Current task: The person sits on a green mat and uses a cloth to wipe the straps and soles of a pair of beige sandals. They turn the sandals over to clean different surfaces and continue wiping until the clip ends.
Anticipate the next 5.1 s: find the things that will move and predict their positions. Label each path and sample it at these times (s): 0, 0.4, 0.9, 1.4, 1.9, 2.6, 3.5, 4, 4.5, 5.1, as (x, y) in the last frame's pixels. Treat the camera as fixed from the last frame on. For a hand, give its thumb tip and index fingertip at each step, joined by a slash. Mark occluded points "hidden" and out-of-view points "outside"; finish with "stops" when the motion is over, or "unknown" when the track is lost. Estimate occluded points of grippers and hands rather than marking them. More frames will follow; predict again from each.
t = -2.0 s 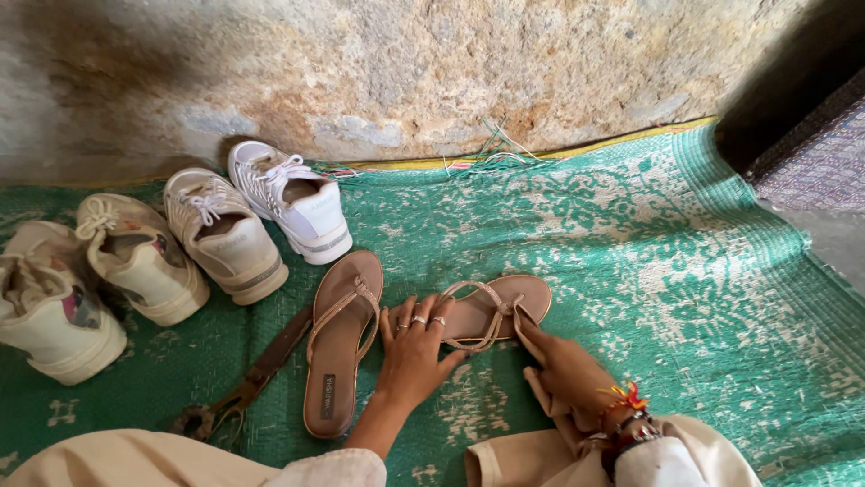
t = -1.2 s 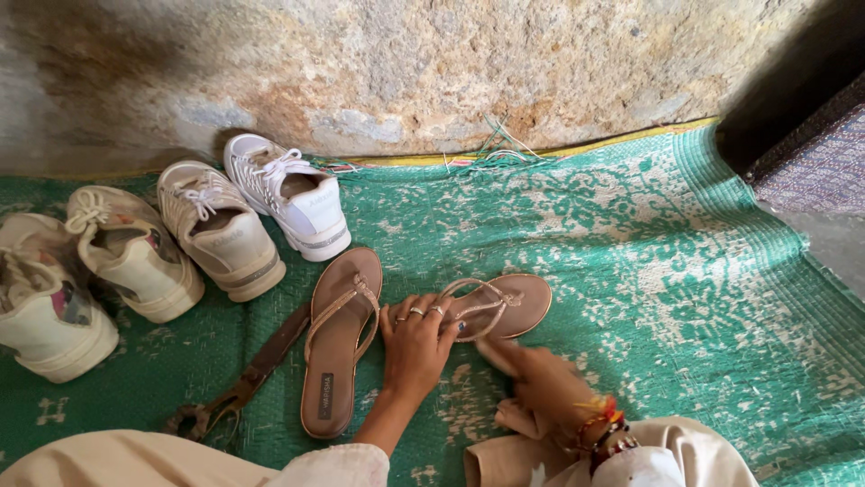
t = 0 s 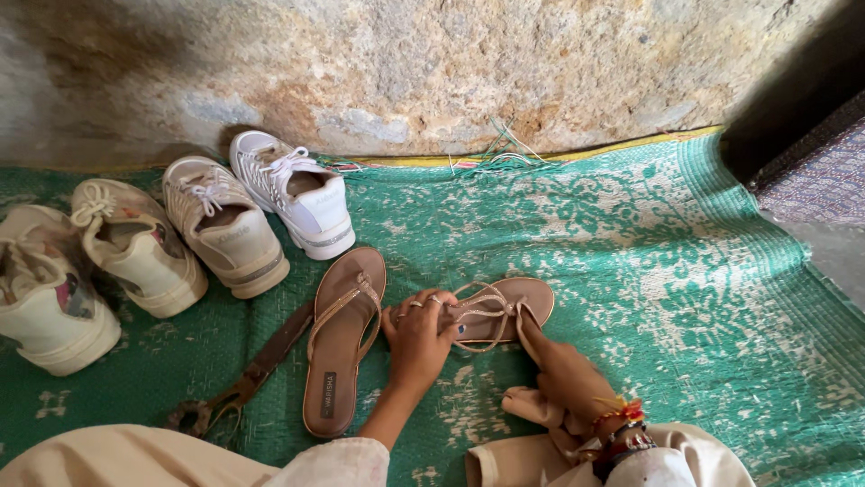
tan wiping cloth: (541, 400) (551, 392) (549, 385) (547, 391) (552, 383) (573, 369) (564, 367) (551, 366) (539, 371) (547, 369)
left hand: (459, 330)/(451, 304) (460, 325)/(453, 309) (455, 321)/(450, 313) (454, 324)/(450, 315) (457, 323)/(454, 317) (465, 317)/(459, 316) (460, 319)/(457, 318) (457, 321)/(453, 320) (457, 320)/(463, 314) (471, 309)/(468, 300)
right hand: (546, 377)/(520, 311) (562, 360)/(559, 303) (561, 344)/(544, 287) (553, 362)/(533, 303) (548, 344)/(538, 287) (566, 330)/(544, 292) (556, 319)/(529, 286) (549, 339)/(519, 287) (540, 341)/(531, 302) (561, 342)/(553, 292)

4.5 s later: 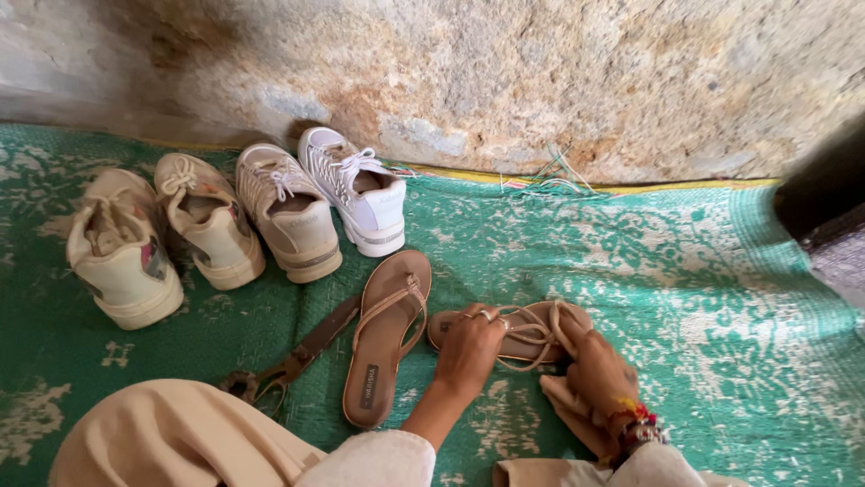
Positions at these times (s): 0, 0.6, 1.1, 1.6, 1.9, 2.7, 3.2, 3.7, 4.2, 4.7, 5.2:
beige thong sandal: (511, 333) (521, 331) (515, 327) (513, 332) (516, 334) (513, 332) (516, 333) (516, 329) (518, 333) (517, 330) (515, 354)
tan wiping cloth: (570, 396) (578, 395) (548, 406) (536, 424) (538, 422) (567, 398) (555, 423) (567, 408) (561, 414) (562, 415) (552, 427)
left hand: (498, 332)/(503, 327) (512, 324)/(510, 314) (512, 319)/(511, 308) (507, 326)/(514, 304) (504, 326)/(512, 304) (509, 321)/(513, 307) (506, 348)/(502, 311) (517, 342)/(501, 302) (525, 359)/(511, 306) (525, 359)/(507, 298) (526, 376)/(493, 317)
right hand: (575, 366)/(570, 326) (596, 371)/(593, 319) (545, 394)/(525, 342) (526, 422)/(515, 359) (543, 415)/(523, 360) (588, 369)/(577, 308) (535, 414)/(565, 344) (583, 375)/(579, 315) (578, 392)/(575, 329) (576, 382)/(582, 318) (573, 397)/(573, 334)

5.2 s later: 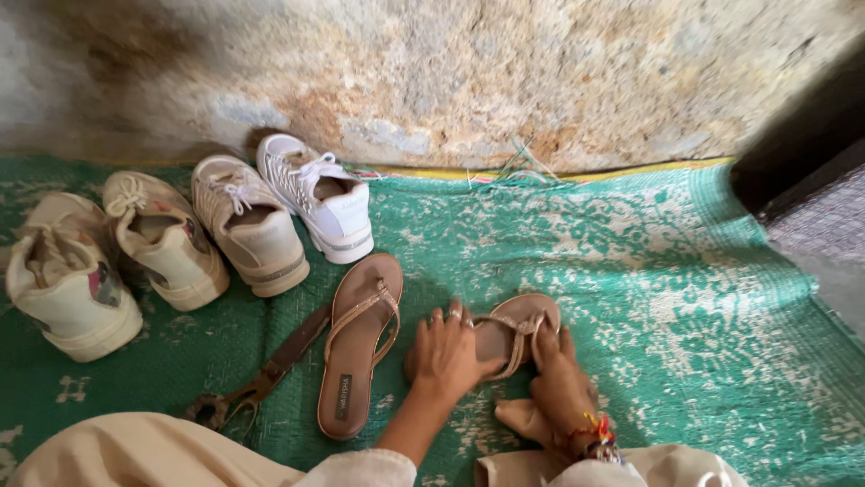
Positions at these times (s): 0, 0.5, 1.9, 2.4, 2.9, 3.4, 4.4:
beige thong sandal: (488, 345) (473, 351) (460, 329) (457, 319) (482, 315) stops
tan wiping cloth: (528, 413) (530, 425) (483, 393) (492, 377) (496, 419) (488, 394) (483, 416)
left hand: (499, 365)/(463, 311) (484, 355)/(453, 306) (438, 320)/(429, 303) (439, 311)/(430, 293) (455, 324)/(445, 301) (452, 315)/(442, 299) (457, 324)/(448, 302)
right hand: (547, 381)/(542, 320) (554, 399)/(537, 344) (469, 350)/(457, 309) (465, 314)/(468, 296) (480, 436)/(487, 359) (491, 367)/(469, 327) (475, 419)/(480, 350)

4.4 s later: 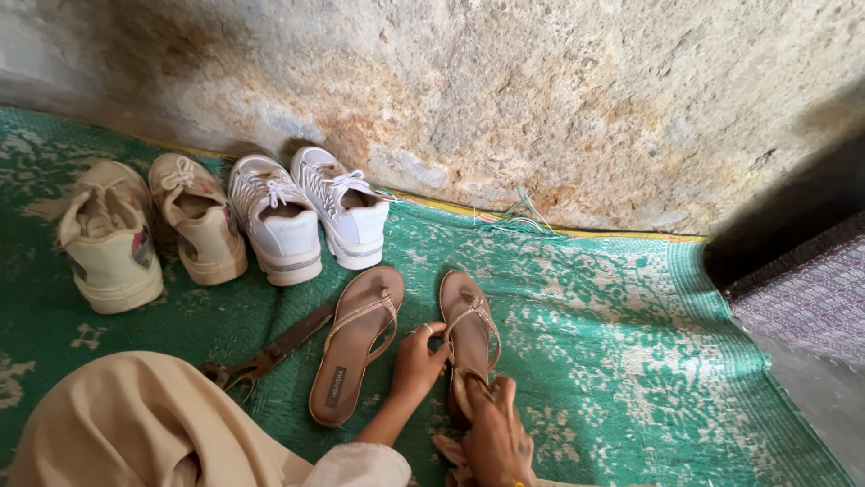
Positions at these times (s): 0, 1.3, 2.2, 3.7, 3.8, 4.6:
tan wiping cloth: (462, 433) (493, 404) (488, 372) (490, 375) (501, 387) (497, 402)
right hand: (454, 434)/(467, 372) (438, 371)/(461, 327) (432, 363)/(451, 311) (430, 354)/(459, 315) (430, 360)/(464, 314) (430, 374)/(463, 324)

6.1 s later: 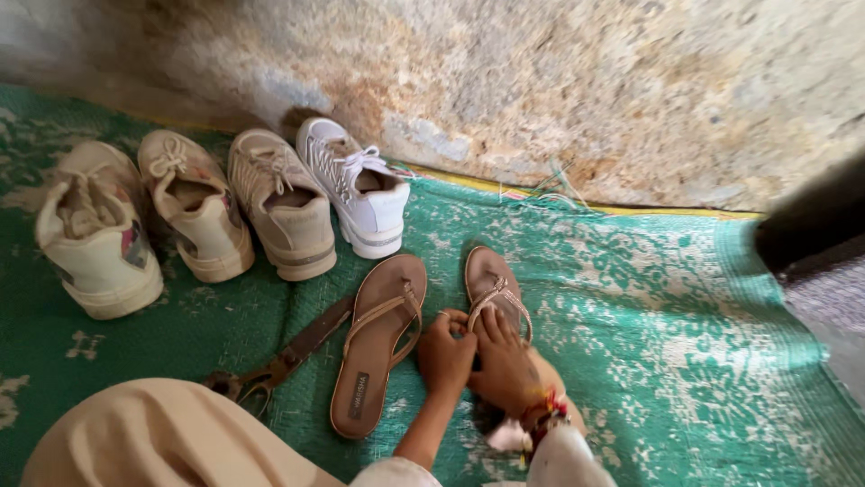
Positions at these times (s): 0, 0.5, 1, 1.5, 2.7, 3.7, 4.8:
tan wiping cloth: (535, 386) (542, 375) (550, 457) (539, 375) (547, 441) (548, 417) (530, 357)
left hand: (469, 333)/(463, 320) (474, 326)/(469, 312) (467, 330)/(467, 320) (470, 318)/(470, 317) (463, 328)/(465, 321) (478, 331)/(473, 311) (459, 313)/(460, 307)
right hand: (466, 374)/(476, 316) (468, 346)/(480, 298) (457, 458)/(487, 382) (469, 346)/(491, 294) (449, 430)/(494, 360) (459, 418)/(498, 341) (467, 332)/(471, 292)

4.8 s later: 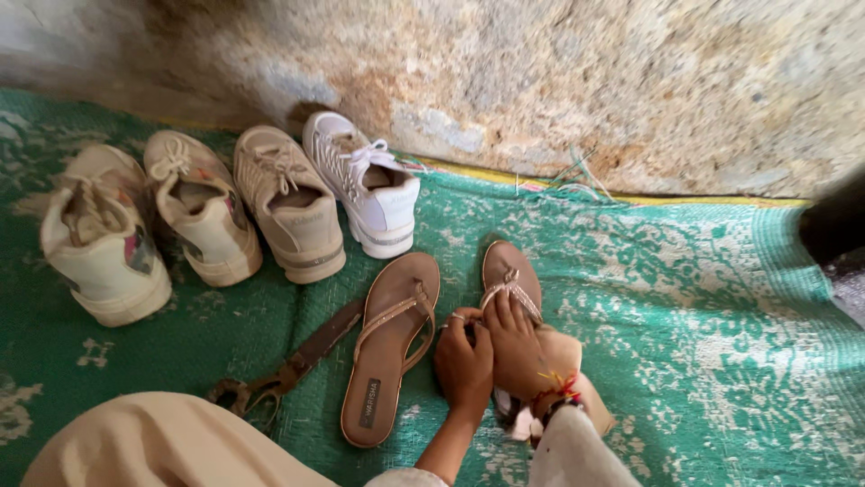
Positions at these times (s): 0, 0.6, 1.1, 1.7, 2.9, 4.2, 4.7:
beige thong sandal: (512, 325) (517, 338) (519, 335) (520, 330) (518, 329) (519, 334) (519, 384)
tan wiping cloth: (554, 368) (571, 466) (558, 365) (576, 419) (572, 428) (587, 448) (599, 450)
left hand: (477, 322)/(478, 316) (489, 339)/(480, 306) (500, 329)/(494, 321) (495, 333)/(494, 315) (493, 341)/(488, 317) (494, 333)/(484, 324) (526, 409)/(522, 332)
right hand: (486, 340)/(490, 298) (471, 453)/(504, 374) (486, 340)/(506, 290) (479, 414)/(516, 332) (483, 409)/(520, 344) (523, 443)/(512, 371) (554, 434)/(641, 366)

